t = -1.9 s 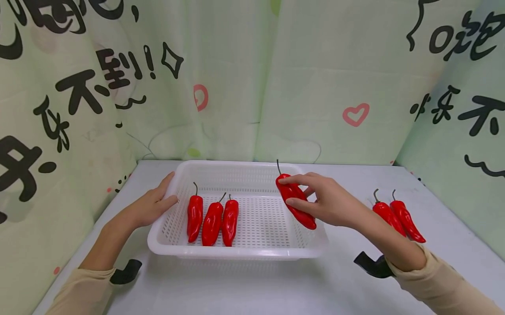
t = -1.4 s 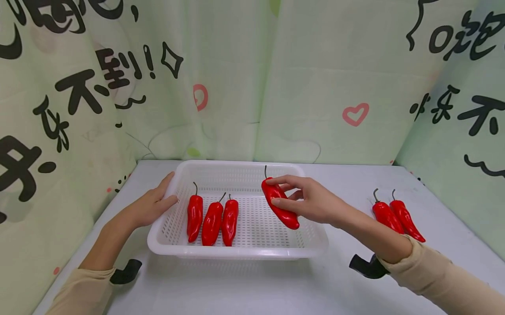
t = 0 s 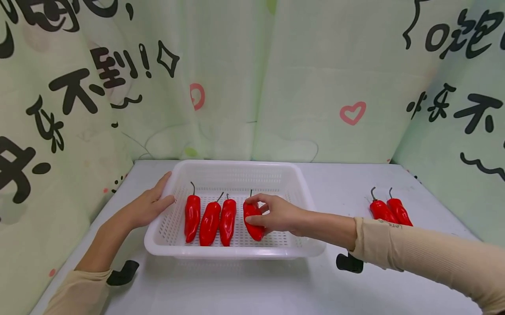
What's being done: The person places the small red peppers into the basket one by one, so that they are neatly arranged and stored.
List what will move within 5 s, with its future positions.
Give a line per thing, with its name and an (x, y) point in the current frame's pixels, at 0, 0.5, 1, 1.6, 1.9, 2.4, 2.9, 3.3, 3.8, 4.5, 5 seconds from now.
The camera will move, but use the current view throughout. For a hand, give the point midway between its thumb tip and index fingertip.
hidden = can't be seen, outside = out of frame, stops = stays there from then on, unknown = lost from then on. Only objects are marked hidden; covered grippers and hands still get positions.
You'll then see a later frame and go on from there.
right hand: (254, 212) (252, 211) (252, 213) (257, 206) (261, 196) (277, 171) (290, 164) (301, 166) (310, 171) (333, 170) (354, 168)

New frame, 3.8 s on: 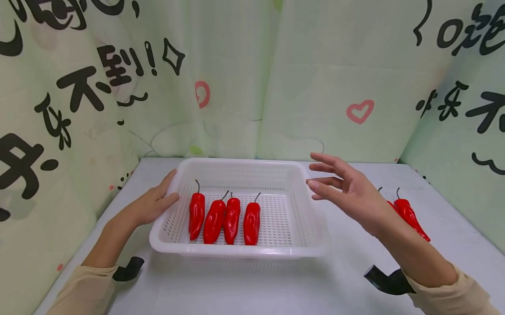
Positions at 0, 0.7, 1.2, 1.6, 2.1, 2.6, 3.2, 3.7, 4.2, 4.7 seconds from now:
small red pepper: (390, 204) (390, 204) (390, 204) (390, 204) (390, 204) (390, 204) (390, 204) (390, 204) (390, 204) (393, 220)
right hand: (315, 170) (339, 169) (360, 168) (374, 167) (388, 171) (398, 175) (405, 181) (399, 189) (398, 200) (392, 208)

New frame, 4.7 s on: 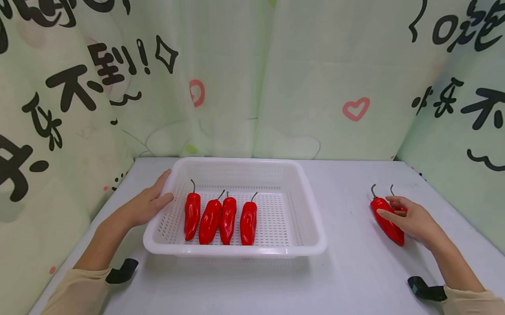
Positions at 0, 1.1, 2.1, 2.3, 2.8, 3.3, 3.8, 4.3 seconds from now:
small red pepper: (387, 220) (385, 220) (380, 206) (376, 201) (371, 195) (363, 193) (353, 192) (341, 192)
right hand: (388, 205) (387, 209) (382, 196) (377, 190) (373, 185) (365, 184) (355, 182) (344, 182)

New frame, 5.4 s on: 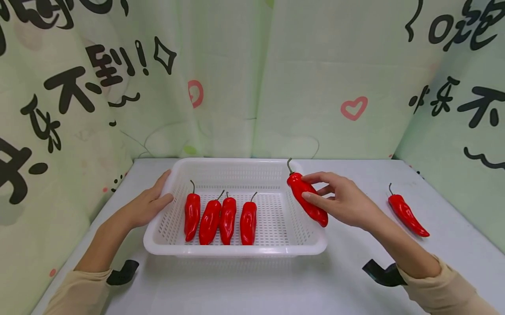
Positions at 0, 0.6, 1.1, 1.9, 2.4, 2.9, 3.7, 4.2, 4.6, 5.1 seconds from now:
small red pepper: (307, 199) (293, 208) (285, 213) (277, 216) (268, 222) (264, 224) stops
right hand: (309, 190) (293, 199) (286, 204) (278, 208) (270, 213) (269, 216) (283, 194) (296, 189) (309, 183) (325, 175)

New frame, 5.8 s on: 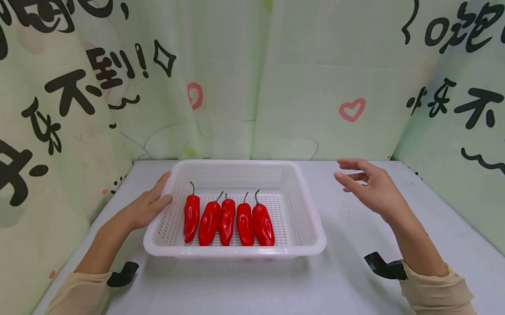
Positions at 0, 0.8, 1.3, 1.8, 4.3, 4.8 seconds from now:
right hand: (341, 169) (353, 169) (372, 165) (384, 169) unknown

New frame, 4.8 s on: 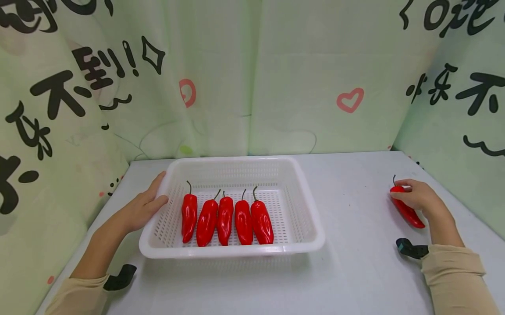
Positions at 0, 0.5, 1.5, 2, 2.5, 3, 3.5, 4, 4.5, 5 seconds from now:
small red pepper: hidden (404, 200) (393, 185) (387, 182) (380, 181) (370, 181) (356, 184) (344, 190) (325, 195) (304, 207)

